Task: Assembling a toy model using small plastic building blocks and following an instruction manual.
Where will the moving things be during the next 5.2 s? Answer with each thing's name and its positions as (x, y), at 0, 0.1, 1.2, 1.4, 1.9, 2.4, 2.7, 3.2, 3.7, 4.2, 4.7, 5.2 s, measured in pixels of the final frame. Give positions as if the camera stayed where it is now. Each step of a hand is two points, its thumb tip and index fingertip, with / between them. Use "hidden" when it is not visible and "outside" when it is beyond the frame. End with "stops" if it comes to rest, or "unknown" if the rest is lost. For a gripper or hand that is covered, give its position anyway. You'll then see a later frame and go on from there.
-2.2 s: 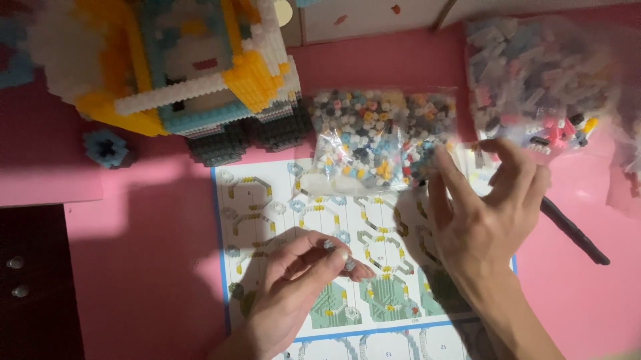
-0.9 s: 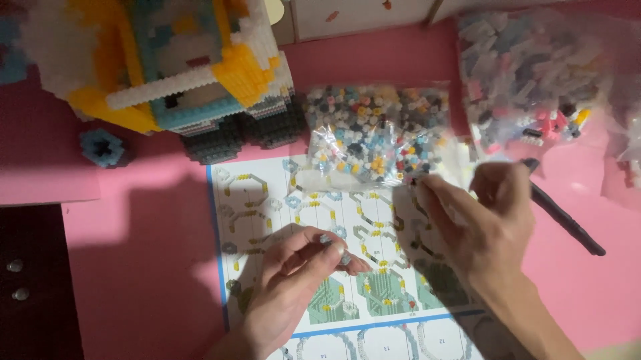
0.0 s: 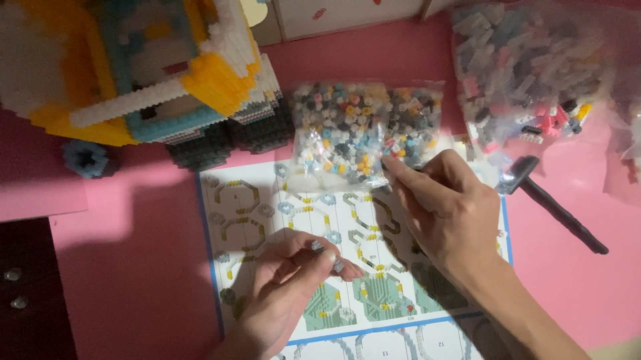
gray building block strip: (327, 256) (327, 256) (328, 256) (327, 257) (327, 257) (328, 256) (336, 256) (338, 260) (335, 267) (321, 250) stops
small dark gray building block: hidden hidden hidden hidden hidden (414, 242) (419, 250) (414, 251) (393, 252) (353, 248) (350, 243) (342, 244)
left hand: (328, 254)/(338, 260) (329, 254)/(335, 261) (327, 256)/(339, 255) (329, 255)/(338, 257) (329, 255)/(336, 257) (328, 256)/(339, 256) (338, 255)/(342, 259) (340, 257)/(354, 257) (330, 271)/(347, 253) (311, 252)/(321, 231) (315, 251)/(321, 238) (318, 259)/(322, 241)
right hand: (397, 175)/(388, 156) (393, 178)/(384, 156) (416, 192)/(429, 194) (405, 178)/(409, 172) (405, 163)/(404, 155) (434, 259)/(432, 246) (424, 279)/(430, 252) (427, 264)/(424, 248) (406, 258)/(402, 243) (363, 255)/(351, 244) (359, 248)/(351, 235) (349, 249)/(347, 242)

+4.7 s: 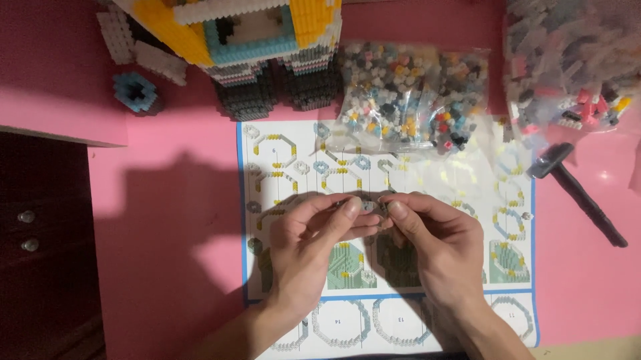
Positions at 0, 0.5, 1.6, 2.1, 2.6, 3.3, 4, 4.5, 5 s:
gray building block strip: (361, 206) (362, 206) (361, 208) (365, 212) (365, 211) (364, 210) (366, 210) (367, 211) (382, 232)
small dark gray building block: (386, 206) (379, 205) (383, 207) (383, 209) (381, 209) (378, 206) (379, 205) (376, 204) (396, 228)
left hand: (357, 205)/(360, 197) (358, 213)/(361, 199) (357, 212)/(360, 200) (361, 216)/(364, 204) (360, 217)/(360, 206) (359, 216)/(359, 208) (361, 217)/(360, 211) (361, 222)/(360, 215) (383, 242)/(385, 224)
right hand: (396, 210)/(387, 199) (387, 210)/(383, 204) (395, 215)/(387, 207) (391, 214)/(381, 208) (388, 211)/(377, 217) (384, 207)/(375, 218) (385, 206)/(375, 215) (382, 205)/(372, 209) (401, 235)/(397, 234)

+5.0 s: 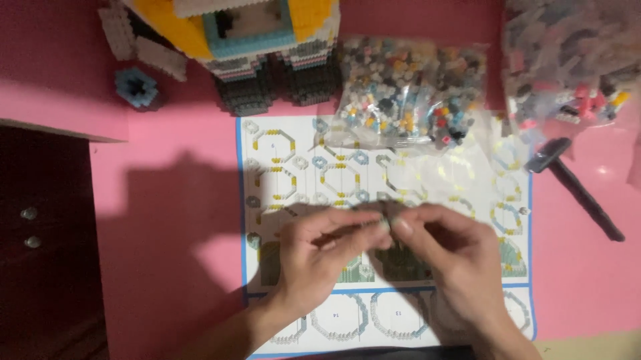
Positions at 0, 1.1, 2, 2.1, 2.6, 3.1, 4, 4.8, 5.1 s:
gray building block strip: (379, 225) (391, 230) (398, 264) (396, 265) (395, 276) (394, 276) (392, 277) (389, 286) (389, 286)
small dark gray building block: (393, 221) (435, 225) (412, 264) (411, 265) (406, 275) (403, 276) (400, 277) (396, 287) (396, 286)
left hand: (379, 235)/(382, 217) (392, 244)/(400, 216) (393, 273)/(409, 251) (391, 273)/(401, 264) (391, 282)/(400, 279) (392, 282)/(398, 280) (388, 281)/(398, 274) (385, 287)/(395, 284) (386, 286)/(395, 283)
right hand: (397, 228)/(394, 227) (440, 235)/(438, 228) (419, 263)/(409, 266) (418, 264)/(409, 269) (415, 275)/(407, 280) (412, 276)/(400, 279) (408, 280)/(394, 278) (401, 288)/(388, 291) (402, 288)/(387, 289)

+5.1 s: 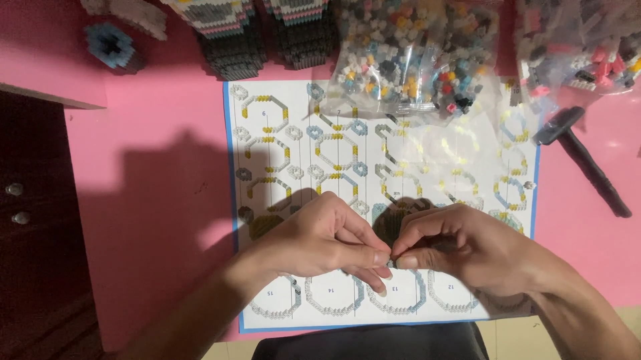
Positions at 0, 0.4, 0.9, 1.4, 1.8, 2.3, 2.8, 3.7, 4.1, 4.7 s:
gray building block strip: (387, 262) (387, 258) (388, 250) (392, 244) (396, 238) (395, 238) (392, 236) (394, 239) (390, 248) (388, 245)
small dark gray building block: (395, 262) (393, 257) (394, 248) (399, 240) (404, 235) (403, 235) (412, 229) (419, 235) (409, 247) (404, 245)
left hand: (383, 262)/(393, 259) (387, 262)/(393, 258) (391, 254)/(397, 249) (392, 248)/(398, 239) (393, 243)/(403, 231) (393, 242)/(400, 235) (398, 254)/(409, 221) (395, 247)/(404, 244) (395, 257)/(400, 261) (394, 256)/(395, 261)
right hand: (400, 264)/(385, 265) (398, 259)/(388, 264) (397, 249)/(401, 260) (403, 242)/(408, 246) (412, 237)/(409, 241) (411, 238)/(407, 243) (418, 233)/(411, 236) (423, 234)/(412, 248) (416, 246)/(407, 257) (413, 247)/(404, 258)

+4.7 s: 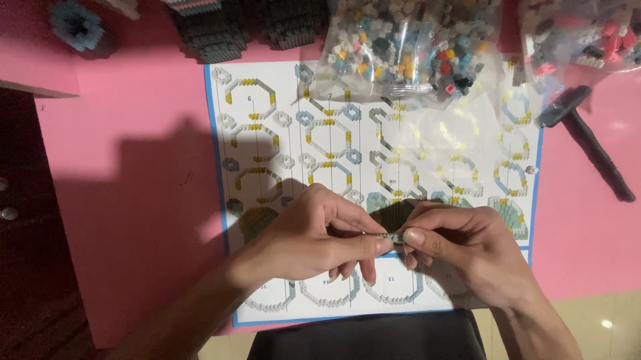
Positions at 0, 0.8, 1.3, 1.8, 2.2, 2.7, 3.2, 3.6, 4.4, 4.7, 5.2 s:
gray building block strip: (384, 237) (380, 232) (379, 225) (379, 222) (409, 241) (407, 250) (405, 253) (404, 254) (409, 255) (410, 260) (415, 260)
small dark gray building block: (401, 236) (394, 232) (390, 222) (389, 218) hidden hidden hidden hidden hidden hidden hidden
left hand: (390, 249)/(391, 253) (386, 241)/(389, 249) (385, 232)/(390, 247) (385, 231)/(380, 262) (409, 251)/(416, 231) (404, 255)/(410, 238) (400, 253)/(405, 239) (398, 251)/(400, 240) (411, 258)/(404, 241) (404, 266)/(400, 246) (412, 271)/(412, 250)
right hand: (410, 238)/(400, 249) (400, 231)/(394, 246) (396, 223)/(395, 236) (395, 220)/(395, 227) (431, 246)/(430, 238) (420, 259)/(424, 248) (412, 254)/(420, 246) (409, 260)/(417, 247) (429, 264)/(426, 248) (422, 270)/(422, 250) (422, 272)/(423, 249)

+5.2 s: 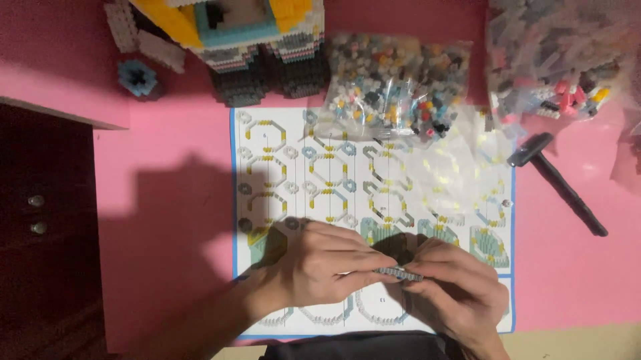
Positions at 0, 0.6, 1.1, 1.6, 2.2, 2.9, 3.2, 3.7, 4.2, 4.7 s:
gray building block strip: (400, 273) (401, 278) (405, 274) (409, 271) (397, 258) (369, 218) (373, 216) (359, 207) (367, 218) (343, 196)
left hand: (395, 280)/(395, 261) (392, 278)/(397, 263) (396, 271)/(397, 259) (394, 268)/(396, 256) (381, 262)/(387, 258) (364, 227)/(371, 227) (365, 228)/(375, 209) (350, 207)/(361, 217) (362, 223)/(375, 222) (336, 192)/(355, 194)
right hand: (408, 286)/(409, 265) (403, 290)/(405, 274) (405, 286)/(406, 268) (404, 281)/(404, 265) (407, 272)/(411, 252) (377, 234)/(383, 220) (379, 234)/(392, 220) (368, 242)/(388, 221) (374, 232)/(386, 217) (444, 150)/(443, 148)

